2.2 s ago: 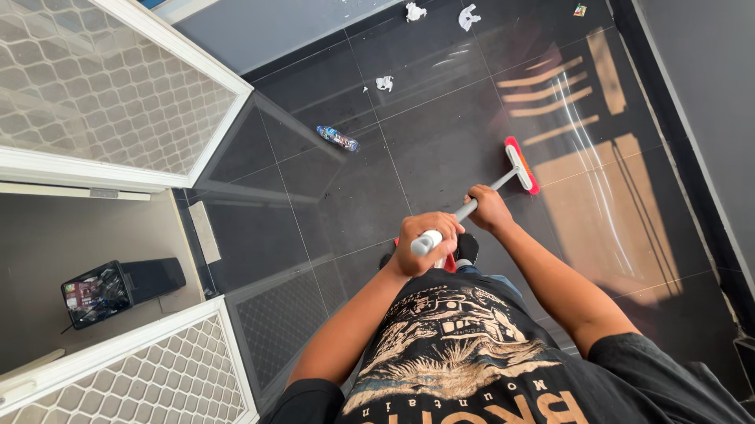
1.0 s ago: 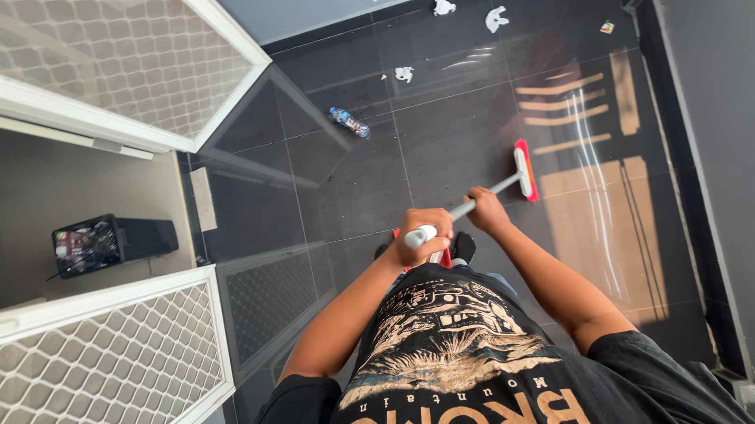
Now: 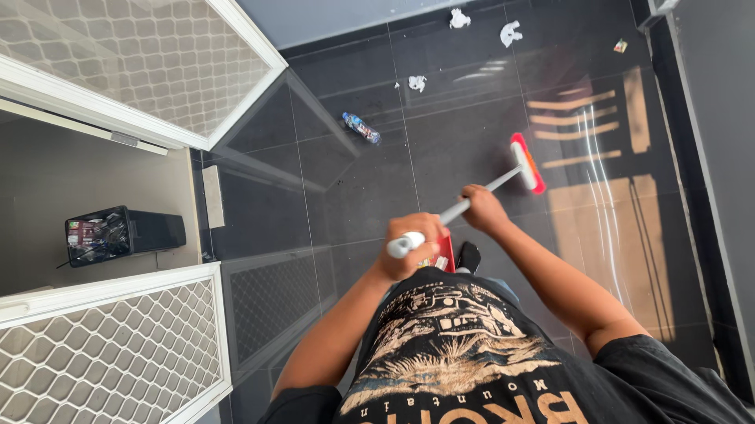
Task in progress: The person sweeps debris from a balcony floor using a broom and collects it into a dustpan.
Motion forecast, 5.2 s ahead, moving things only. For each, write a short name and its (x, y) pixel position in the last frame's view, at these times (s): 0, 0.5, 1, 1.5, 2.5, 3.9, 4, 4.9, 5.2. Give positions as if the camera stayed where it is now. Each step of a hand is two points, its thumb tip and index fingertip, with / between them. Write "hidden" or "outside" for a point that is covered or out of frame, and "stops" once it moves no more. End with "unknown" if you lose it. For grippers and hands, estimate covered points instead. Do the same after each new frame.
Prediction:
red broom with grey handle: (493, 185) (463, 196) (469, 207) (442, 231) (477, 161) (448, 169) (449, 168) (403, 204) (364, 194)
left hand: (429, 249)/(423, 249) (434, 235)/(431, 234) (406, 257)/(393, 261) (424, 251)/(414, 252) (469, 230)/(459, 232) (461, 214)/(450, 172) (476, 208)/(470, 175) (458, 217)/(450, 218) (409, 201)/(406, 200)
right hand: (460, 201)/(464, 200) (440, 210)/(441, 207) (442, 221)/(440, 216) (437, 226)/(442, 226) (455, 182)/(461, 179) (471, 209)/(474, 208) (476, 214)/(481, 218) (482, 256)/(482, 244) (439, 225)/(441, 225)

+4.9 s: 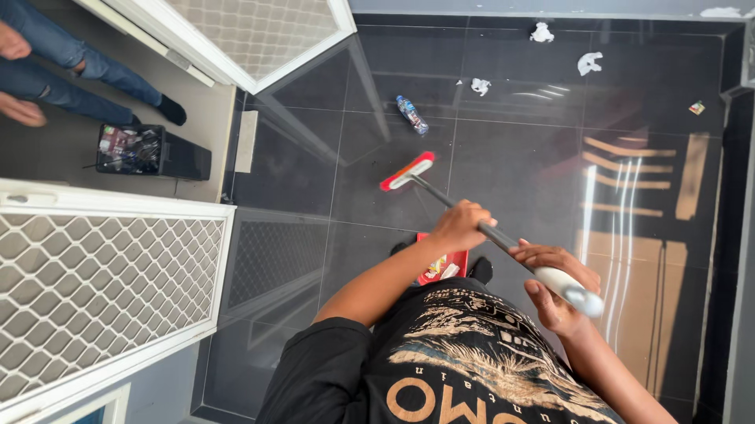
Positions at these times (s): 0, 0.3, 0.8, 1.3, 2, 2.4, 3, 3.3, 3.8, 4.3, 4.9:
red broom with grey handle: (446, 201) (405, 181) (427, 181) (417, 133) (453, 196) (444, 179) (444, 232) (440, 190) (376, 159) (466, 185) (420, 161)
plastic bottle with blue label: (412, 114) (412, 114) (412, 114) (412, 114) (426, 185) (429, 184) (429, 238) (435, 251) stops
left hand: (493, 229)/(484, 228) (445, 200)/(441, 198) (459, 217)/(455, 213) (448, 175)/(445, 170) (499, 238)/(492, 235) (480, 217)/(476, 215) (486, 270)/(484, 270) (480, 234)/(477, 229) (408, 187)/(404, 183) (498, 226)/(493, 222) (445, 197)/(445, 190)
right hand: (525, 275)/(526, 263) (478, 232)/(481, 232) (490, 252)/(488, 246) (489, 220)/(484, 216) (566, 265)/(559, 263) (517, 244)/(512, 242) (554, 285)/(550, 282) (527, 271)/(523, 269) (427, 220)/(425, 214) (529, 262)/(527, 257) (471, 241)/(469, 235)

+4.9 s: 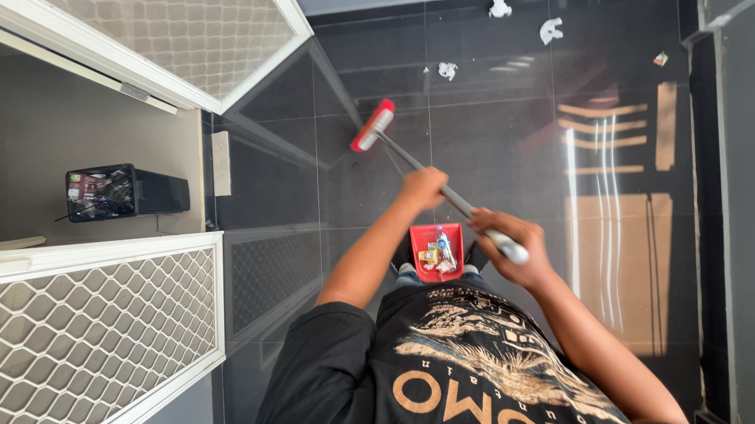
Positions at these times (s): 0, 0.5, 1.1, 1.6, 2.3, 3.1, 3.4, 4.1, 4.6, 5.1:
red broom with grey handle: (413, 163) (390, 172) (462, 195) (477, 178) (420, 193) (403, 196) (444, 200) (365, 218) (447, 194) (376, 217)
left hand: (442, 192)/(440, 187) (419, 196)/(419, 189) (491, 235)/(488, 236) (499, 224)/(494, 214) (465, 222)/(457, 221) (455, 201)/(445, 206) (498, 213)/(484, 216) (406, 217)/(398, 220) (501, 199)/(486, 207) (424, 221)/(417, 215)
right hand: (481, 236)/(479, 231) (465, 223)/(457, 214) (547, 280)/(545, 280) (520, 251)/(519, 250) (504, 273)/(511, 280) (483, 220)/(484, 220) (532, 254)/(535, 258) (434, 232)/(436, 233) (528, 241)/(540, 252) (464, 214)/(473, 223)

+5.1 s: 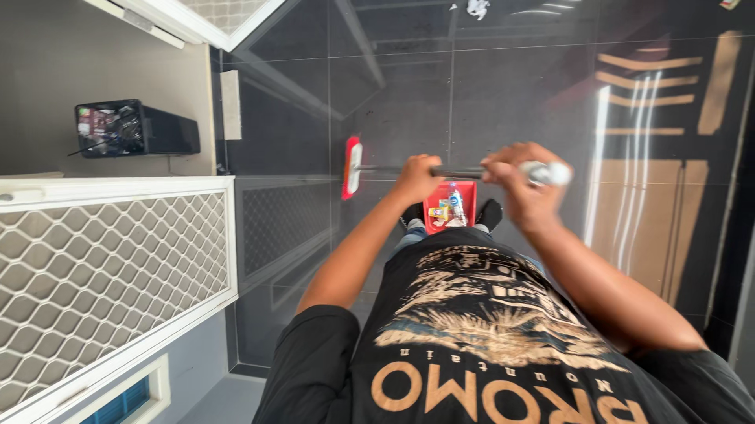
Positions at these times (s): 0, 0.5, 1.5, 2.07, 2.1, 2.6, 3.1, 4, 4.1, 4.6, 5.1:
red broom with grey handle: (399, 170) (428, 162) (475, 150) (496, 113) (495, 109) (482, 145) (477, 139) (479, 157) (475, 141) (482, 144) (477, 135)
left hand: (446, 178)/(439, 172) (480, 163)/(468, 162) (528, 149)/(515, 154) (530, 156)/(527, 149) (528, 151)/(526, 145) (512, 185)/(509, 177) (516, 182)/(513, 178) (509, 198)/(506, 194) (507, 184)/(504, 178) (510, 181)/(506, 176) (503, 170)/(501, 164)
right hand: (501, 167)/(509, 178) (525, 148)/(549, 165) (616, 129)/(621, 153) (608, 195)/(615, 199) (598, 191)/(604, 194) (563, 181)/(563, 202) (593, 203)/(589, 210) (565, 226)/(562, 245) (568, 209)/(560, 222) (553, 198)/(547, 217) (517, 188)/(525, 198)

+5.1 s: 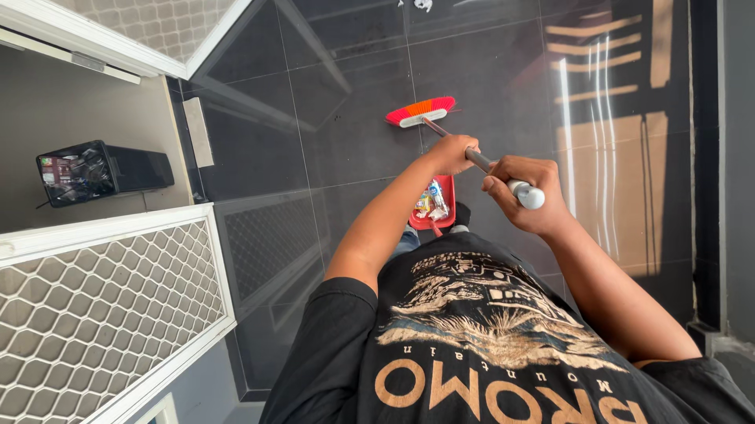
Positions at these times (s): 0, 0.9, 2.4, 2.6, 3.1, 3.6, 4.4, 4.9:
red broom with grey handle: (444, 133) (508, 169) (500, 194) (452, 138) (435, 119) (514, 183) (493, 179) (508, 99)
left hand: (477, 161)/(474, 156) (505, 182)/(497, 178) (502, 203)/(493, 201) (495, 174)/(485, 170) (467, 158)/(460, 143) (508, 194)/(500, 188) (512, 219)/(505, 208) (510, 139)/(506, 131)
right hand: (486, 179)/(496, 188) (573, 150)/(563, 180) (565, 199)/(560, 224) (536, 203)/(533, 221) (490, 174)/(489, 177) (589, 207)/(578, 225) (548, 254)/(548, 258) (494, 186)/(502, 183)

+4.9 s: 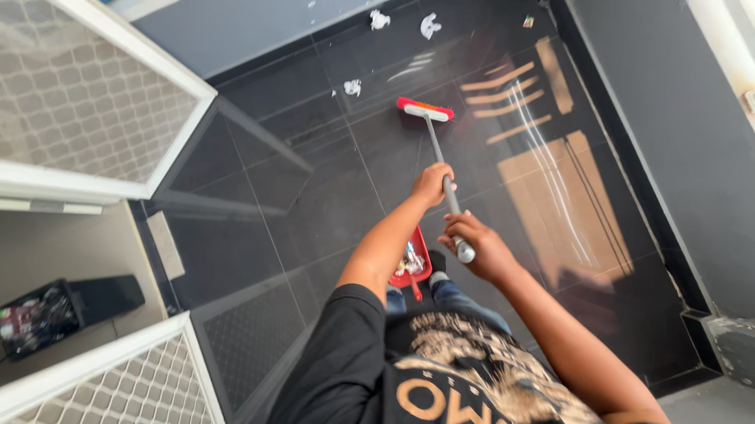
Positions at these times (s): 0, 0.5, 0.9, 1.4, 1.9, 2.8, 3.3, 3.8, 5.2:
red broom with grey handle: (439, 155) (442, 192) (434, 197) (484, 192) (426, 231) (457, 186) (457, 200) (461, 186) (394, 224)
left hand: (455, 184)/(449, 178) (475, 222)/(463, 218) (477, 217)/(469, 213) (508, 223)/(495, 216) (444, 246)/(437, 244) (492, 201)/(483, 198) (462, 241)/(456, 232) (422, 273)/(418, 276) (401, 365)/(384, 360)
right hand: (442, 241)/(449, 236) (479, 253)/(483, 251) (507, 234)/(515, 244) (484, 240)/(491, 244) (420, 274)/(435, 279) (473, 224)/(482, 224) (454, 201)/(438, 208) (448, 190)/(450, 194) (397, 228)/(406, 231)

